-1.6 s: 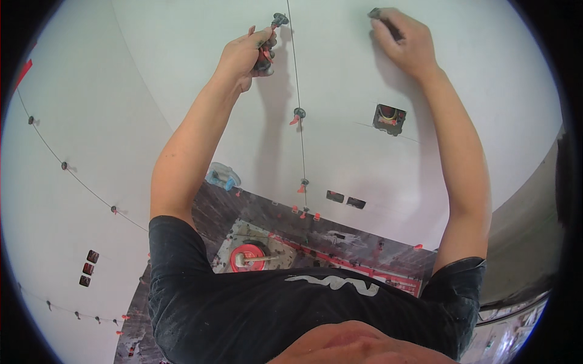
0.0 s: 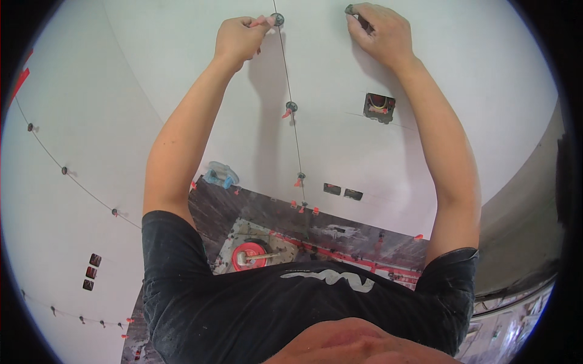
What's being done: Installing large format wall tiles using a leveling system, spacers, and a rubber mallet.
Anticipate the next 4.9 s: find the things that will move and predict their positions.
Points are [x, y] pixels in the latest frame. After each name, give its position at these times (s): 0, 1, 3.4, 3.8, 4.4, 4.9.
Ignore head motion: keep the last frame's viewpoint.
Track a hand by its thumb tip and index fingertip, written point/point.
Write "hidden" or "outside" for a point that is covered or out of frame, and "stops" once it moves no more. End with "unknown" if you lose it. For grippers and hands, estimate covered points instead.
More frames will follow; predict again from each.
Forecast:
black and red screw tile leveler: hidden hidden hidden [282, 164] [293, 139] [284, 159]
handful of black and red tile levelers: [255, 51] hidden hidden [277, 172] [276, 196] [263, 172]
small dark hand tool: [361, 20] hidden hidden [300, 171] hidden hidden
left hand: [271, 25]/[265, 36] [274, 23]/[267, 29] [266, 119]/[262, 119] [267, 154]/[283, 150] [274, 175]/[279, 179] [273, 173]/[274, 167]
right hand: [354, 20]/[360, 20] [281, 25]/[281, 18] [295, 105]/[302, 97] [286, 176]/[292, 162] [306, 140]/[302, 146] [279, 164]/[283, 165]

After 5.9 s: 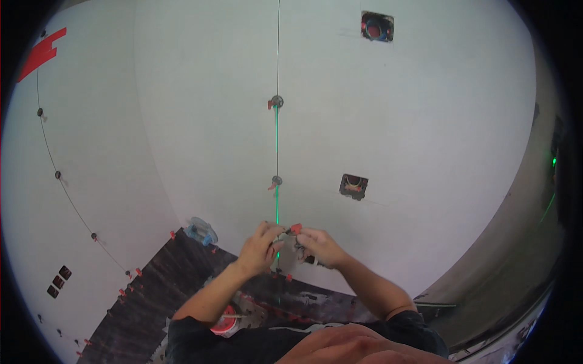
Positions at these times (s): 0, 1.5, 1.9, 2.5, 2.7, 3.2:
black and red screw tile leveler: [291, 230] hidden [275, 1] outside stops
handful of black and red tile levelers: [274, 250] [219, 17] [231, 10] hidden hidden hidden
small dark hand tool: hidden [342, 89] [343, 92] [322, 42] hidden hidden
left hand: [279, 242]/[283, 227] outside outside outside outside outside
right hand: [300, 236]/[293, 242] [334, 84]/[347, 92] [333, 86]/[345, 93] [312, 48]/[318, 44] [287, 3]/outside outside

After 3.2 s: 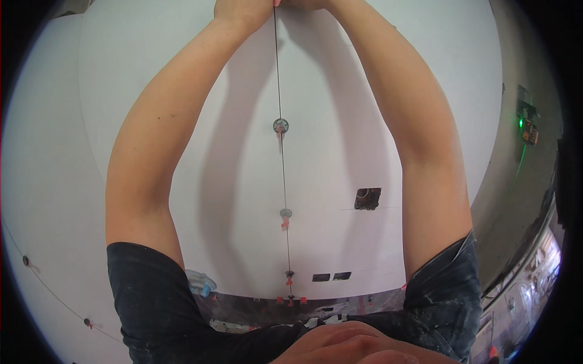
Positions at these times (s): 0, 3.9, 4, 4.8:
left hand: outside outside outside [195, 299]/[203, 298]
right hand: outside [301, 150]/[303, 145] [271, 275]/[272, 272] [221, 277]/[227, 274]

